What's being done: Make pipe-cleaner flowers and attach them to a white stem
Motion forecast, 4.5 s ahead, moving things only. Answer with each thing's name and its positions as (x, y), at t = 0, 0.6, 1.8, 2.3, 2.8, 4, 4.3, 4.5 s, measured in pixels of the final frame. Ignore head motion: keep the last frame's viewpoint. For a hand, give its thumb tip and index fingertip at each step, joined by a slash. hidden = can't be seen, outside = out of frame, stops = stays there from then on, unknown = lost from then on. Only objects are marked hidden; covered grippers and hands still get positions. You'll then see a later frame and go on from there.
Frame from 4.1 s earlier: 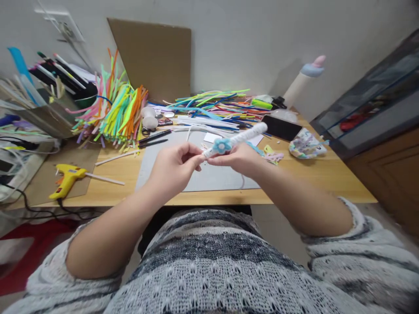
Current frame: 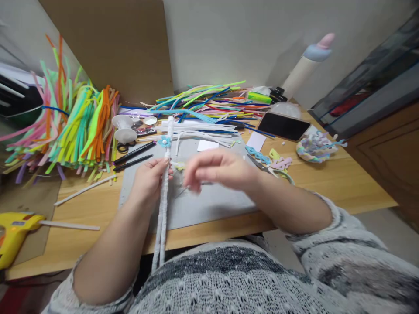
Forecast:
white pipe-cleaner stem with blue flower: (167, 161) (182, 168) (179, 166) (184, 169) (190, 170) (189, 172) (180, 168) (178, 168)
light blue pipe-cleaner leaf on wire: hidden (216, 160) (226, 145) (212, 157) (199, 158) (187, 159) (176, 154) (175, 153)
left hand: (174, 161)/(171, 164) (189, 169)/(185, 173) (185, 168)/(182, 171) (190, 169)/(185, 172) (194, 173)/(190, 175) (193, 173)/(187, 174) (186, 168)/(181, 169) (185, 168)/(180, 168)
right hand: (199, 163)/(193, 164) (213, 166)/(211, 159) (225, 138)/(231, 136) (212, 152)/(212, 150) (201, 156)/(205, 149) (192, 145)/(191, 141) (189, 170)/(194, 173) (183, 180)/(188, 181)

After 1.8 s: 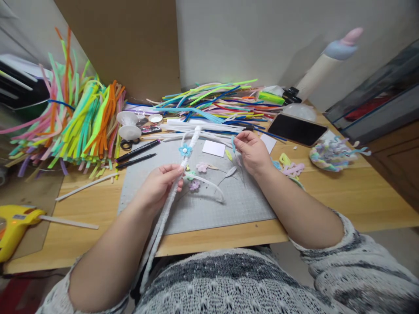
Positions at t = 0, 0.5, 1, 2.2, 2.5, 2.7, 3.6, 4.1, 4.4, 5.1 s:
white pipe-cleaner stem with blue flower: (182, 167) (187, 170) (194, 172) (193, 174) (183, 170) stops
light blue pipe-cleaner leaf on wire: (234, 147) (218, 159) (205, 160) (191, 161) (180, 154) stops
left hand: (188, 170)/(185, 172) (194, 171)/(188, 173) (198, 176)/(193, 177) (197, 176)/(191, 176) (190, 171)/(185, 170) (188, 170)/(183, 169) (190, 170)/(186, 171) stops
right hand: (233, 139)/(239, 138) (219, 154)/(219, 152) (207, 158)/(211, 151) (197, 145)/(197, 141) (193, 172)/(198, 175) (186, 182)/(191, 183) (189, 179)/(192, 190) stops

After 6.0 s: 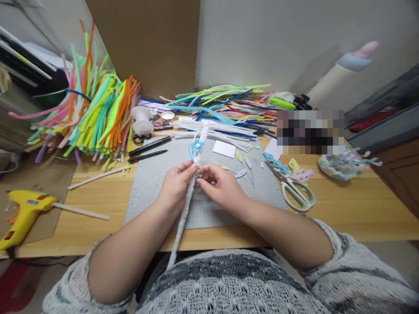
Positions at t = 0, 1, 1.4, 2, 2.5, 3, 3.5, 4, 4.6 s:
white pipe-cleaner stem with blue flower: (196, 166) (197, 167) (198, 168) (201, 168) (204, 169) stops
light blue pipe-cleaner leaf on wire: (191, 152) (192, 153) (192, 153) (197, 154) (200, 156) (204, 159) (199, 157) stops
left hand: (202, 166)/(196, 164) (201, 168)/(195, 164) (202, 171)/(200, 168) (207, 170)/(206, 167) (207, 173)/(203, 168) (207, 174)/(204, 169) (206, 168)/(202, 167) (205, 168)/(197, 170) (201, 166)/(198, 167)
right hand: (199, 181)/(198, 177) (198, 181)/(200, 175) (198, 182)/(199, 176) (201, 169)/(203, 169) (201, 170)/(199, 174) (201, 171)/(201, 176) (200, 172)/(200, 178) (199, 174)/(200, 179) (198, 175)/(201, 180)

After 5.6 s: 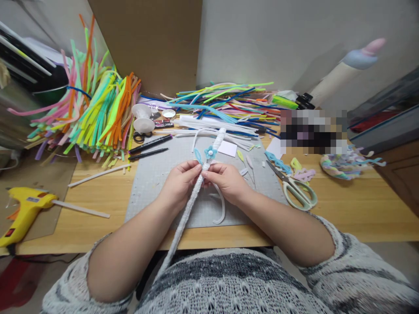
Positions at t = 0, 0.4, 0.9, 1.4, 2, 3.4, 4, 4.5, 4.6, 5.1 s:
light blue pipe-cleaner leaf on wire: (198, 156) (204, 153) (205, 151) (206, 151) (205, 153) (205, 153) (203, 155) (204, 154) stops
left hand: (207, 167)/(202, 168) (211, 174)/(201, 173) (206, 181)/(208, 178) (204, 181)/(208, 184) (207, 181)/(202, 171) (208, 179)/(209, 167) (212, 179)/(210, 172) (210, 172)/(211, 170) (212, 172)/(211, 170) (209, 180)/(208, 167)
right hand: (199, 173)/(204, 181) (205, 167)/(209, 174) (205, 167)/(209, 173) (206, 166)/(210, 173) (205, 168)/(207, 175) (205, 168)/(209, 175) (203, 171)/(207, 178) (204, 170)/(204, 177) (204, 170)/(204, 176) (206, 166)/(207, 173)

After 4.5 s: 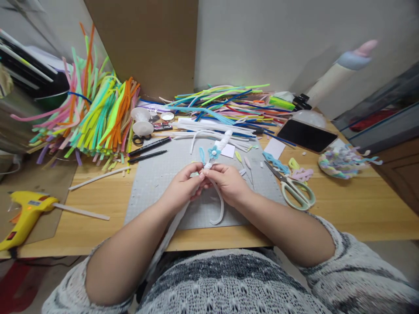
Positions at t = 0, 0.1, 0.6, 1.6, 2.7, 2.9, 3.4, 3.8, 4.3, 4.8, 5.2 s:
left hand: (208, 173)/(209, 171) (209, 173)/(209, 172) (207, 181)/(206, 168) (201, 181)/(201, 181) (201, 184)/(200, 189) (203, 185)/(199, 189) (210, 176)/(203, 171) (207, 174)/(200, 171) (206, 173)/(200, 181) stops

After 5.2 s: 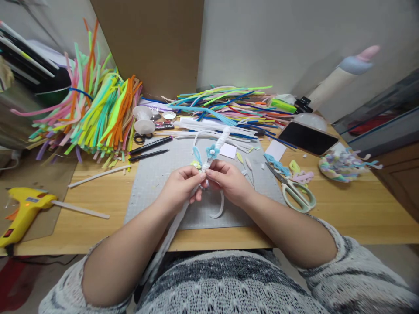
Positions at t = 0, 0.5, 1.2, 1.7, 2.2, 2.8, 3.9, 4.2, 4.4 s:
white pipe-cleaner stem with blue flower: (204, 170) (203, 169) (204, 173) (205, 174) (204, 173) (204, 171) (207, 175) (208, 189) (217, 195)
light blue pipe-cleaner leaf on wire: (197, 155) (196, 155) (200, 159) (200, 158) (227, 125) hidden hidden (243, 196) (243, 196)
left hand: (209, 174)/(202, 182) (209, 173)/(202, 181) (211, 174)/(204, 183) (210, 177)/(203, 184) (210, 177)/(204, 183) (211, 176)/(203, 181) (213, 179)/(204, 186) (220, 192)/(210, 199) (222, 199)/(213, 204)
right hand: (205, 171)/(210, 175) (227, 161)/(231, 163) (199, 156)/(201, 156) (204, 152)/(204, 156) (230, 127)/(231, 132) (223, 179)/(220, 176) (221, 185)/(221, 193) (211, 180)/(218, 186) (210, 177)/(210, 174)

